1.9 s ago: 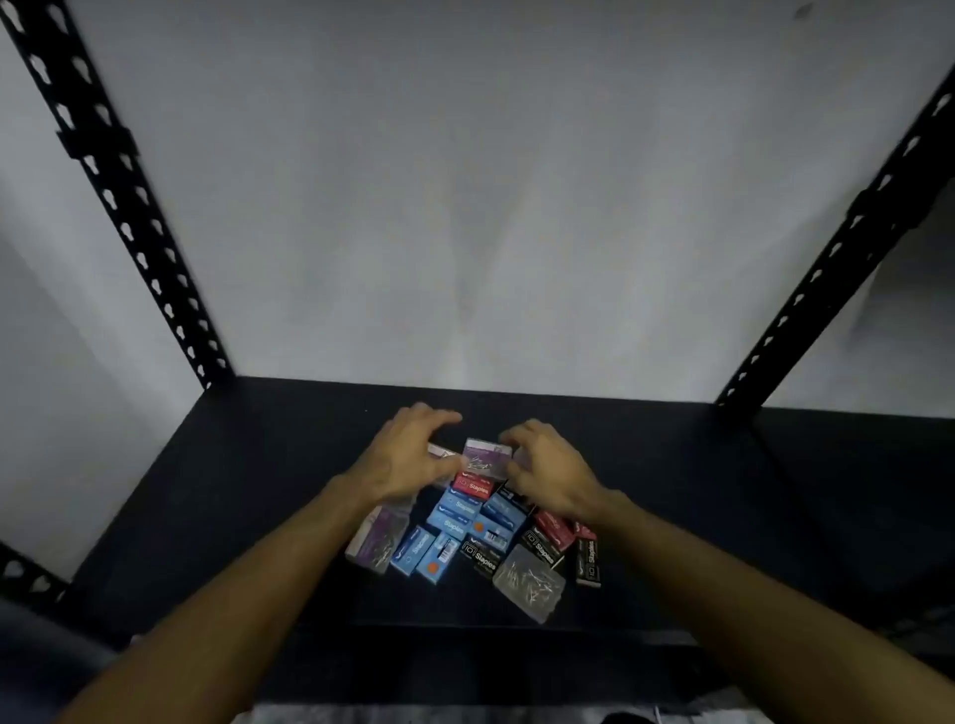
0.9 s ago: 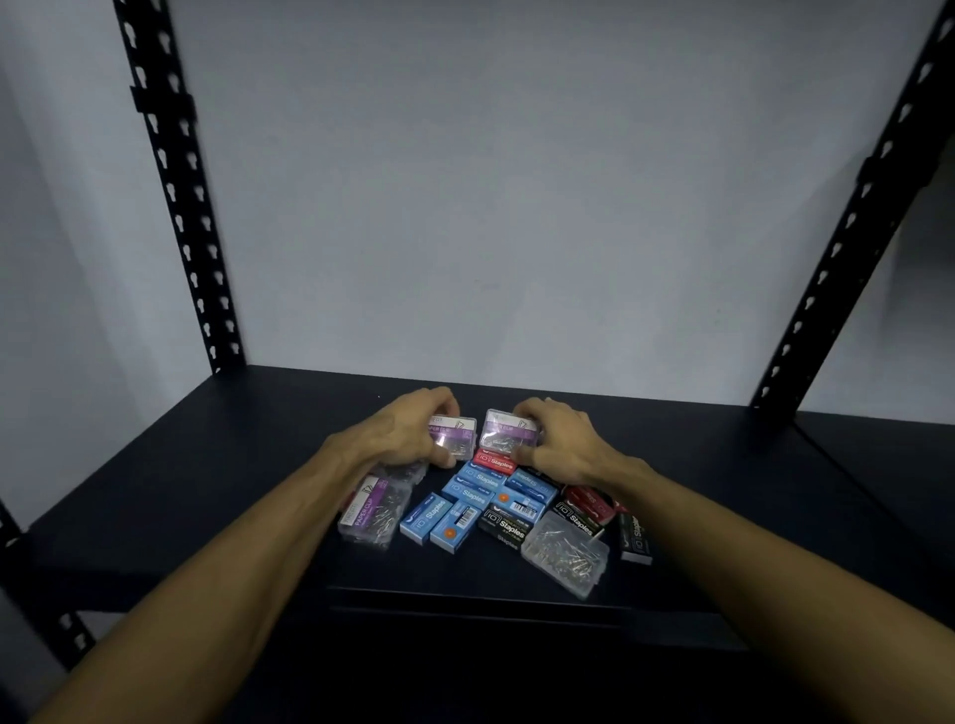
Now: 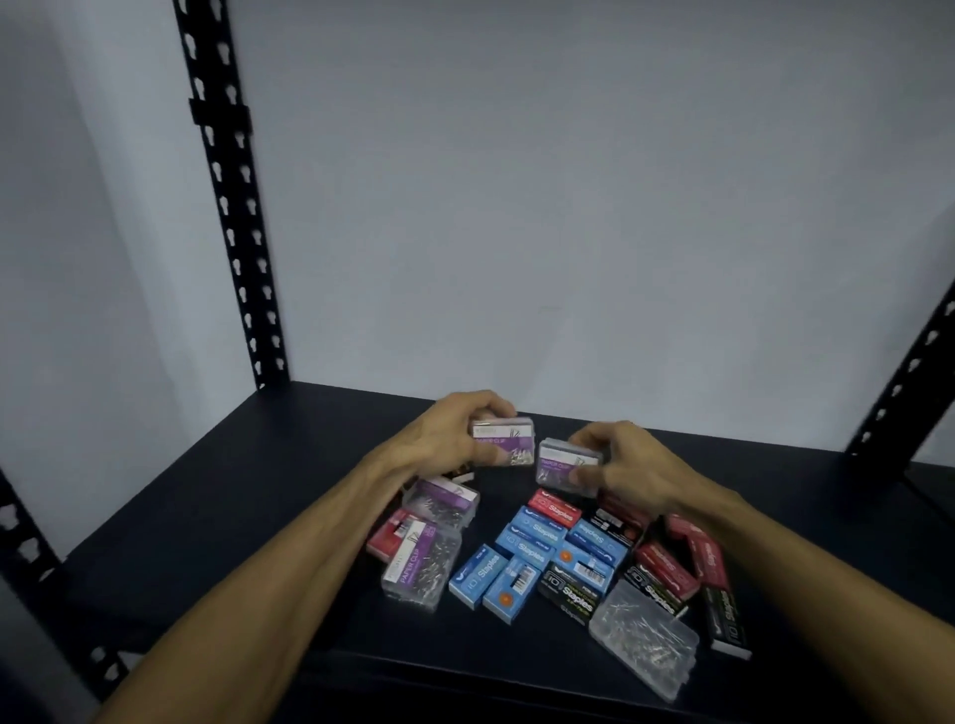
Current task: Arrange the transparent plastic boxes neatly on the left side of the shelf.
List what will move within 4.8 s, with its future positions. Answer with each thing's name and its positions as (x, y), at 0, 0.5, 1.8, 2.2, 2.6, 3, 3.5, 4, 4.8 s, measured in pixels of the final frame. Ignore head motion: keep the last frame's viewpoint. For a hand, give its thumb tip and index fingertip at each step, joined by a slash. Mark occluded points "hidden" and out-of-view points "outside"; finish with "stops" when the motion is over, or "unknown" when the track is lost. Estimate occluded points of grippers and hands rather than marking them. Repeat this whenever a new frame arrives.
clear paper clip box with purple label: (503, 440) (330, 411) (286, 432) stops
clear paper clip box with purple label: (569, 466) (425, 415) (368, 423) stops
clear paper clip box with purple label: (421, 561) (421, 561) (421, 561) (421, 561) (421, 561) (440, 551) (431, 544) (421, 545) (350, 477)
clear paper clip box with purple label: (442, 502) (442, 502) (442, 502) (442, 502) (442, 502) (448, 494) (488, 486) (488, 488) (467, 458)
left hand: (504, 458)/(512, 420) (326, 427)/(339, 395) (305, 420)/(293, 375) (353, 421)/(346, 381) (439, 546)/(406, 545) (451, 571)/(410, 545) (430, 572)/(435, 516) (415, 569)/(436, 519) (344, 500)/(358, 456)
right hand: (568, 473)/(566, 453) (434, 418)/(425, 403) (401, 424)/(401, 383) (446, 451)/(447, 416) (448, 492)/(456, 491) (444, 507)/(464, 499) (489, 503)/(500, 468) (491, 508)/(489, 460) (471, 476)/(463, 439)

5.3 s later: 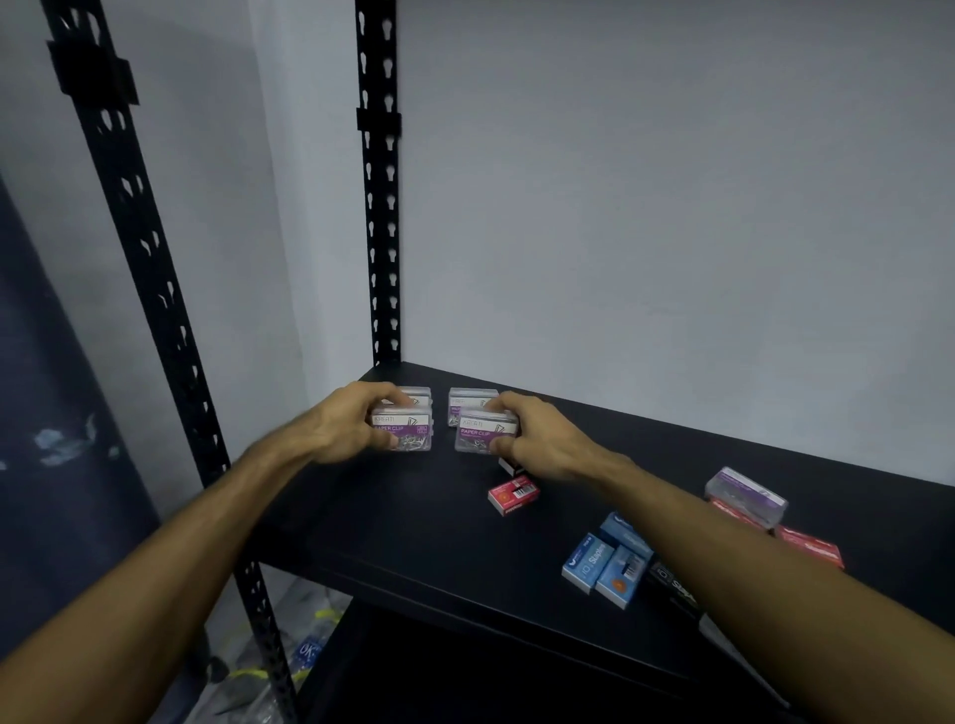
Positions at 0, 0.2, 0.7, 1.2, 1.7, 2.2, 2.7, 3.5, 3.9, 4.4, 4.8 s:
clear paper clip box with purple label: (486, 431) (466, 433) stops
clear paper clip box with purple label: (731, 652) (731, 652) (731, 652) (731, 652) (731, 652) (731, 652) (760, 640) (764, 640) (769, 618) (781, 619) (769, 596)
left hand: (394, 445)/(408, 413) (389, 450)/(404, 420) (387, 451)/(404, 423) (388, 453)/(404, 418) (438, 408)/(434, 365) (629, 470)/(638, 439) (760, 649)/(766, 579) (764, 649)/(769, 598) (759, 586)/(759, 587) (762, 584)/(818, 580) (749, 588)/(785, 556)
right hand: (492, 442)/(484, 410) (473, 447)/(464, 417) (474, 451)/(465, 419) (474, 452)/(467, 412) (528, 441)/(529, 399) (731, 478)/(729, 451) (773, 497)/(770, 481) (759, 501)/(770, 487) (759, 507)/(778, 478) (762, 506)/(780, 483) (765, 507)/(773, 466)

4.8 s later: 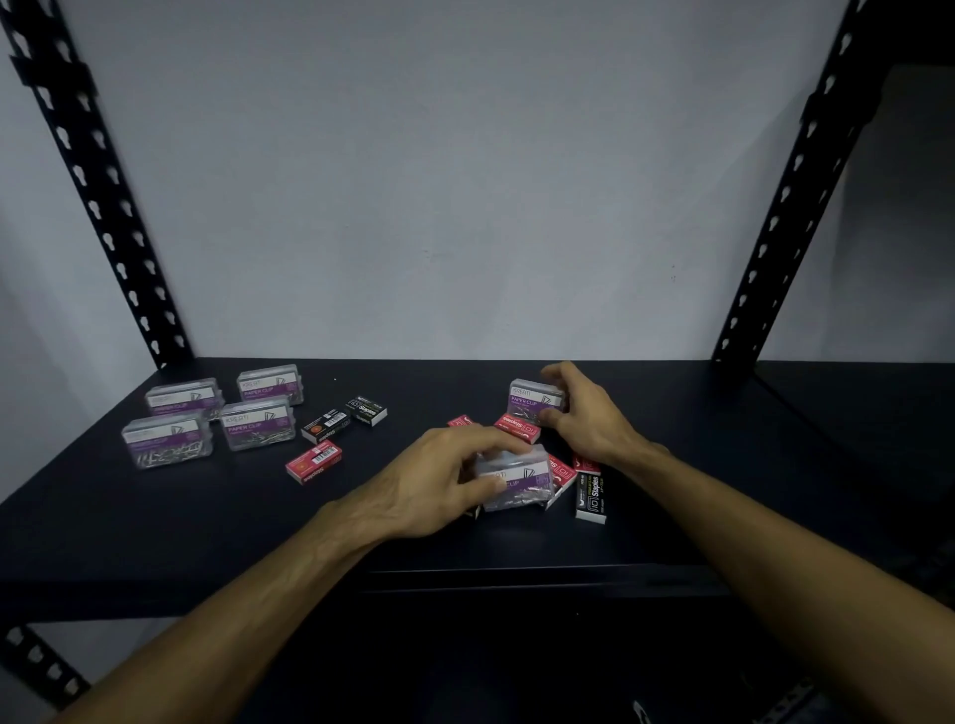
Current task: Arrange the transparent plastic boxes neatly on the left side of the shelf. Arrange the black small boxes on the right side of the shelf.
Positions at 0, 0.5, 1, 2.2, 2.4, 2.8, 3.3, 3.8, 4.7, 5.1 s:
clear paper clip box with purple label: (515, 479) (415, 431) (251, 444) (125, 485) (120, 485) (106, 468) stops
clear paper clip box with purple label: (536, 400) (504, 386) (383, 398) (230, 462) (230, 462) (243, 464) stops
small black staples box: (325, 425) (325, 425) (325, 425) (325, 425) (325, 425) (325, 425) (325, 425) (336, 418) (341, 416) (346, 415)
small black staples box: (367, 411) (367, 411) (367, 411) (367, 411) (367, 411) (367, 411) (367, 411) (363, 408) (390, 406) (392, 409)
left hand: (505, 478)/(529, 444) (405, 430)/(427, 398) (243, 441)/(266, 412) (122, 480)/(146, 448) (127, 473)/(140, 437) (158, 421)/(165, 391) (317, 404)/(322, 374) (342, 427)/(338, 401) (334, 407)/(354, 397) (341, 417)/(352, 407)
right hand: (540, 411)/(544, 375) (515, 393)/(508, 362) (397, 403)/(384, 372) (249, 463)/(234, 430) (248, 464)/(235, 426) (275, 440)/(272, 402) (368, 400)/(365, 381) (356, 410)/(380, 404) (400, 414)/(403, 400) (397, 413)/(397, 404)

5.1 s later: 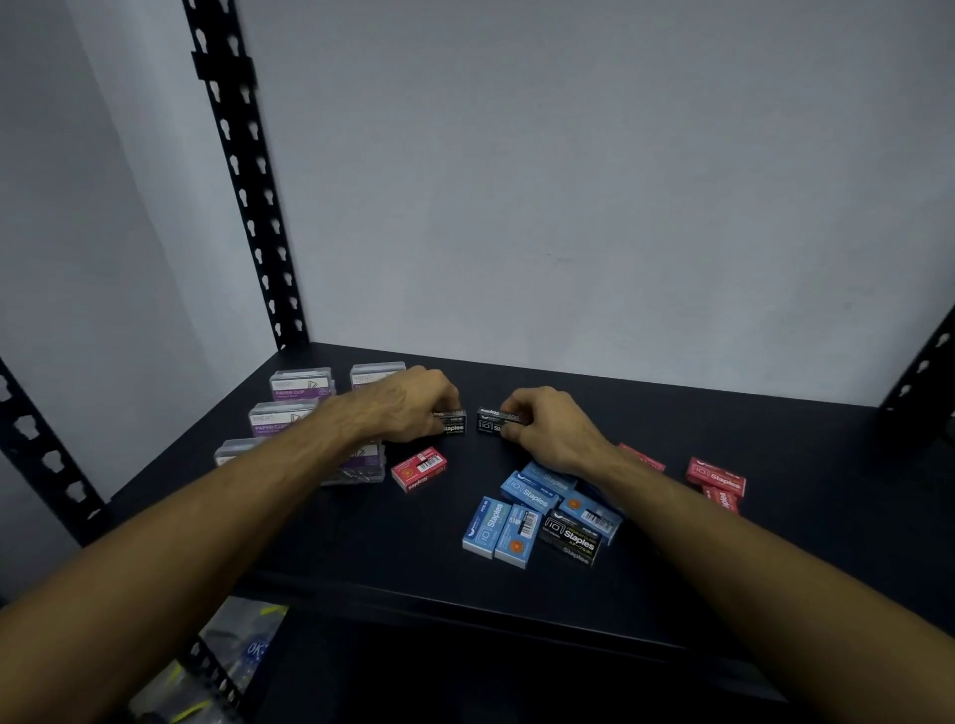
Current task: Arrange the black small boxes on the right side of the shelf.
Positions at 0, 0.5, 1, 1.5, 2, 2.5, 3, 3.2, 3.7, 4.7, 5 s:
small black staples box: (449, 422) (523, 392) (726, 416) (814, 465) stops
small black staples box: (497, 422) (598, 406) (808, 444) (887, 474) (894, 474) (891, 473) (910, 477) stops
left hand: (444, 424)/(454, 413) (514, 394)/(527, 386) (719, 424)/(735, 413) (805, 467)/(821, 460) (814, 467)/(824, 455) (815, 463)/(802, 432) (717, 437)/(715, 417) (697, 485)/(703, 460) (653, 554)/(674, 530) (660, 563)/(652, 522) (660, 552)/(677, 528)
right hand: (501, 426)/(501, 416) (607, 409)/(602, 405) (818, 451)/(809, 442) (910, 476)/(884, 471) (924, 477)/(894, 467) (893, 468)/(901, 435) (794, 459)/(791, 447) (748, 488)/(745, 482) (742, 554)/(701, 542) (739, 580)/(750, 557) (744, 580)/(745, 562)

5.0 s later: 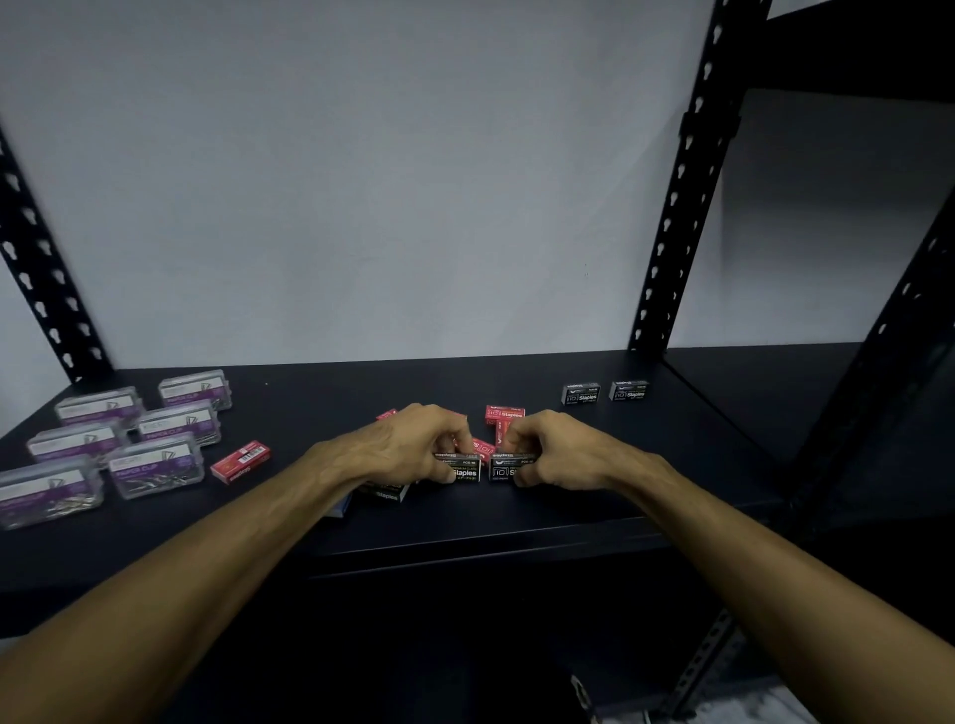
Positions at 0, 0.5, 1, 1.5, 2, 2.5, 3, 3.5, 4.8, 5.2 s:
small black staples box: (458, 467) (465, 459) (541, 413) (589, 408) (598, 410) (596, 409) (599, 408) hidden (587, 410) (587, 410)
small black staples box: (510, 467) (519, 462) (595, 418) (643, 410) (643, 406) (640, 406) (643, 405) hidden (633, 402) (633, 402)
left hand: (457, 477)/(468, 456) (452, 461)/(468, 454) (533, 419)/(544, 411) (582, 414)/(587, 404) (591, 417)/(594, 408) (588, 415)/(593, 408) (593, 406)/(587, 391) (508, 385)/(508, 381) (387, 486)/(395, 461) (385, 497)/(384, 467)
right hand: (516, 481)/(514, 466) (535, 468)/(520, 467) (617, 424)/(603, 425) (671, 409)/(652, 414) (673, 408)/(651, 410) (663, 406)/(642, 408) (658, 408)/(654, 391) (573, 388)/(570, 380) (434, 419)/(441, 429) (438, 428)/(435, 428)

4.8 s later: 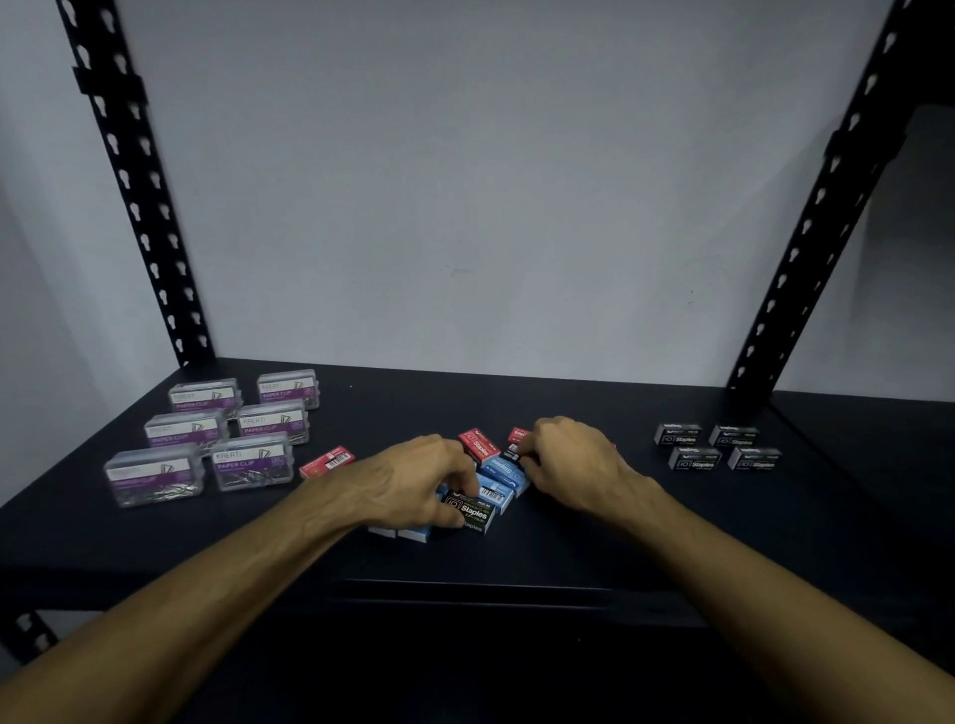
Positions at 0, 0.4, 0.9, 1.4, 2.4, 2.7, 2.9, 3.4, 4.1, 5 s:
small black staples box: (469, 512) (469, 509) (474, 505) (476, 506) (479, 508) (481, 508) (480, 508) (484, 501) (624, 453) (724, 483)
small black staples box: (513, 452) (515, 452) (520, 452) (520, 451) (532, 442) (529, 443) (526, 448) (530, 446) (695, 455) (766, 486)
left hand: (471, 514)/(479, 487) (469, 525)/(470, 493) (467, 511)/(478, 491) (470, 511)/(488, 492) (475, 511)/(491, 494) (477, 511)/(493, 494) (476, 512)/(494, 493) (480, 505)/(496, 488) (603, 457)/(621, 449) (703, 485)/(710, 462)
right hand: (521, 446)/(525, 457) (524, 456)/(519, 455) (535, 432)/(516, 429) (533, 447)/(519, 430) (533, 448)/(532, 439) (535, 443)/(529, 430) (530, 444)/(523, 432) (544, 443)/(525, 431) (723, 457)/(703, 451) (796, 489)/(771, 475)

